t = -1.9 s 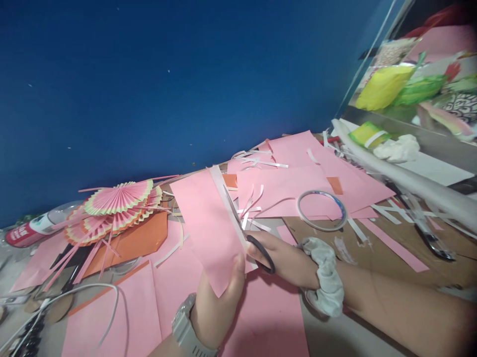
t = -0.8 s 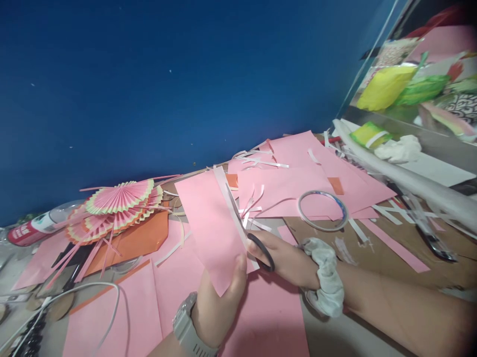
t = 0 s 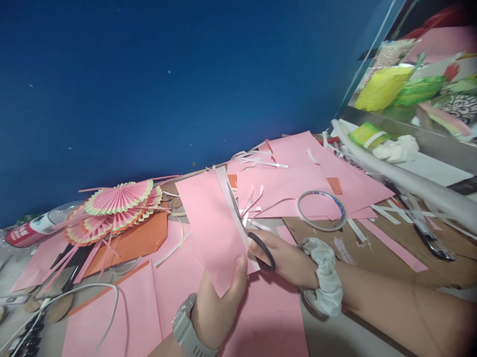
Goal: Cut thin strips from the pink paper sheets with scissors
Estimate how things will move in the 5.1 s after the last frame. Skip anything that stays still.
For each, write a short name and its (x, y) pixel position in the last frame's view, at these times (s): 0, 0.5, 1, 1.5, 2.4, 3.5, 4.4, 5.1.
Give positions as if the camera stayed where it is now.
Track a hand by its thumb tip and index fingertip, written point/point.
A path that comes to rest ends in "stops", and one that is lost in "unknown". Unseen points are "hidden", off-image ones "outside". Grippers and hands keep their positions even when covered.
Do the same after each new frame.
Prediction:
pink paper sheet with white taped edge: (214, 225) (214, 225) (215, 224) (216, 227) (218, 228) (220, 228) (223, 230) (224, 231)
left hand: (242, 253)/(241, 234) (242, 254)/(236, 230) (243, 251)/(243, 233) (242, 252)/(239, 232) (242, 253)/(241, 233) (244, 255)/(243, 235) (246, 256)/(248, 239) (247, 257)/(249, 243)

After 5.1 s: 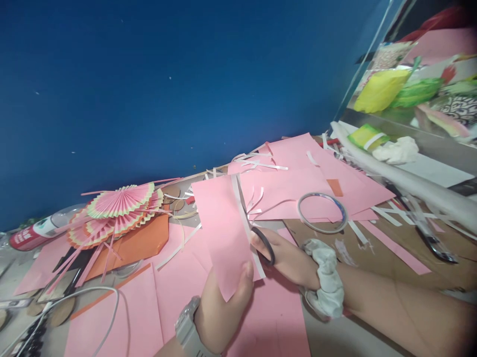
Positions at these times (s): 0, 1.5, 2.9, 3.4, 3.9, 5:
pink paper sheet with white taped edge: (224, 233) (225, 235) (229, 236) (230, 236) stops
left hand: (248, 260)/(250, 245) (249, 263)/(249, 249) (251, 267)/(255, 260) (251, 265)/(255, 254) (253, 266)/(258, 261) (253, 265)/(257, 262)

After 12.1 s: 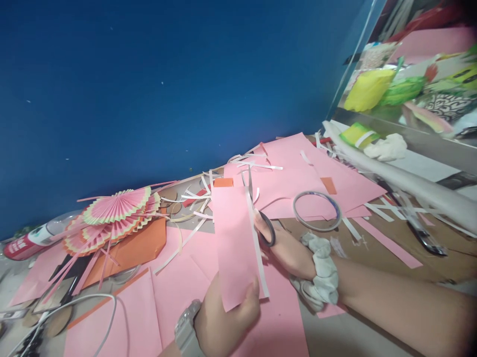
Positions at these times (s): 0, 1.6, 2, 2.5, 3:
left hand: (252, 279)/(257, 269) (256, 283)/(259, 269) (259, 284)/(261, 267) (257, 284)/(257, 273) (254, 283)/(254, 280)

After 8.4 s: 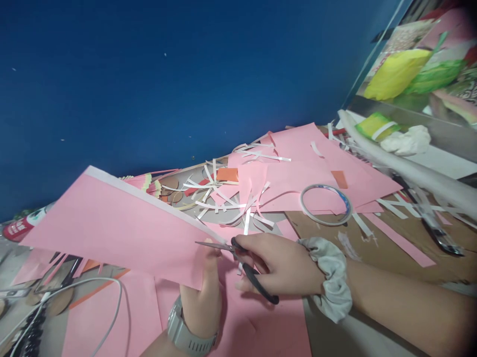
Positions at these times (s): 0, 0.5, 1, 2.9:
right hand: (232, 291)/(250, 266) (233, 286)/(248, 283) (233, 285)/(245, 285) (232, 275)/(255, 280)

